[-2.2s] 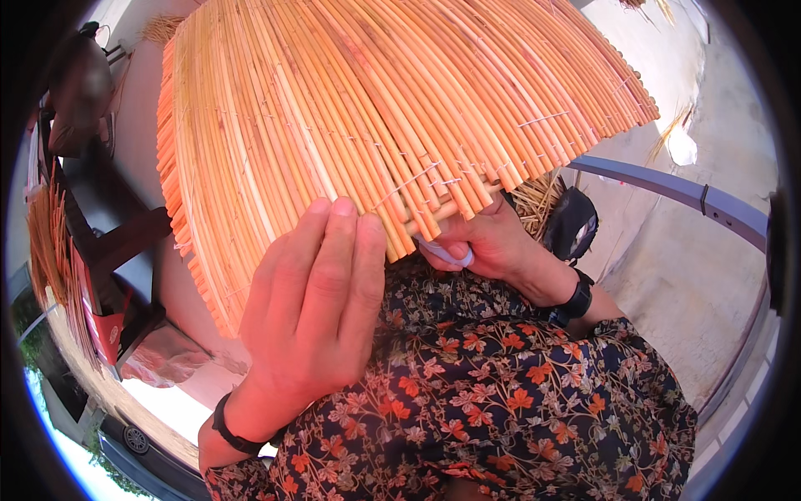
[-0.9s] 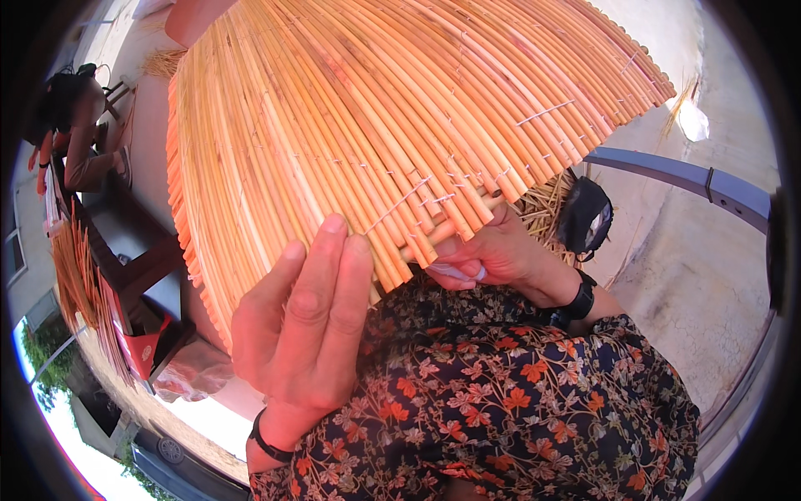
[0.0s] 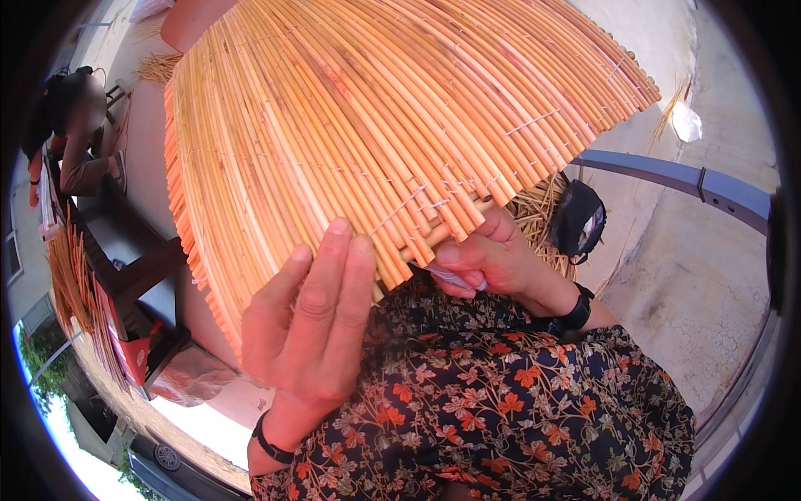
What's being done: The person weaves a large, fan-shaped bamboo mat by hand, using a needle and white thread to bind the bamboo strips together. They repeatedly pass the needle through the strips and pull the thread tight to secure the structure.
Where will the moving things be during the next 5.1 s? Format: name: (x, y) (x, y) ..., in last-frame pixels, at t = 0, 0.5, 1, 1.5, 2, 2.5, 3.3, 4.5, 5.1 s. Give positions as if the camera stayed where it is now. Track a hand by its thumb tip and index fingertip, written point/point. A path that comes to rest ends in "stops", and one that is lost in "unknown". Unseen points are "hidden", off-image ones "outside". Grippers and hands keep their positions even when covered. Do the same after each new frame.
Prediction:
fan-shaped bamboo mat: (369, 129) (370, 131) (373, 131) (372, 129) (374, 121) (368, 103) outside hidden hidden
sewing needle with white thread: hidden hidden hidden hidden hidden hidden (91, 125) (65, 187) hidden
small lavender-white thread spool: (458, 278) (459, 276) (449, 263) (458, 268) (448, 266) (438, 264) (236, 211) (220, 285) (63, 357)
left hand: (343, 280)/(353, 244) (342, 281)/(361, 226) (339, 281)/(360, 213) (327, 281)/(354, 211) (317, 278)/(350, 203) (301, 279)/(329, 196) (77, 231)/(79, 93) unknown
right hand: (436, 246)/(473, 281) (436, 235)/(440, 262) (420, 227)/(414, 234) (435, 237)/(426, 256) (421, 238)/(428, 256) (410, 221)/(401, 240) (128, 120)/(99, 171) (78, 198)/(114, 225) unknown

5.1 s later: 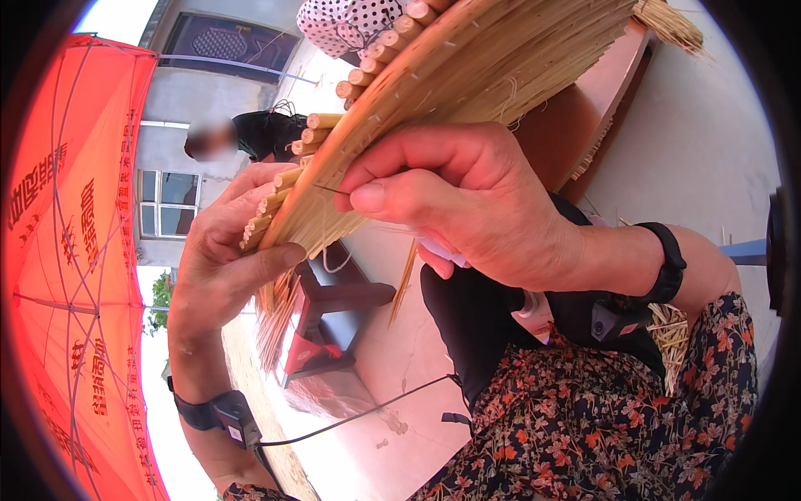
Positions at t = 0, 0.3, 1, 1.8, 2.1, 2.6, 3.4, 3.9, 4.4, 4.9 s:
fan-shaped bamboo mat: (457, 75) (428, 91) (441, 78) (460, 75) (471, 85) (571, 199) (570, 209) (570, 216) (574, 223) (573, 224)
sewing needle with white thread: (334, 190) (343, 203) (338, 172) (356, 186) (387, 204) hidden hidden hidden hidden hidden
small lavender-white thread spool: (443, 250) (443, 269) (429, 246) (445, 264) (465, 295) (595, 341) (595, 333) (605, 340) stops
left hand: (297, 253)/(304, 184) (298, 243)/(304, 173) (306, 235)/(314, 161) (314, 244)/(325, 169) (334, 260)/(349, 178) (496, 328)/(543, 270) (508, 325)/(553, 273) (517, 321)/(559, 271) (529, 324)/(567, 273) (526, 324)/(564, 274)
right hand: (372, 195)/(367, 214) (378, 217)/(377, 235) (378, 189)/(346, 185) (395, 204)/(346, 187) (425, 231)/(381, 216) (590, 311)/(568, 307) (591, 308)/(576, 309) (597, 310)/(587, 314) (591, 309)/(584, 319) (598, 314)/(590, 326)

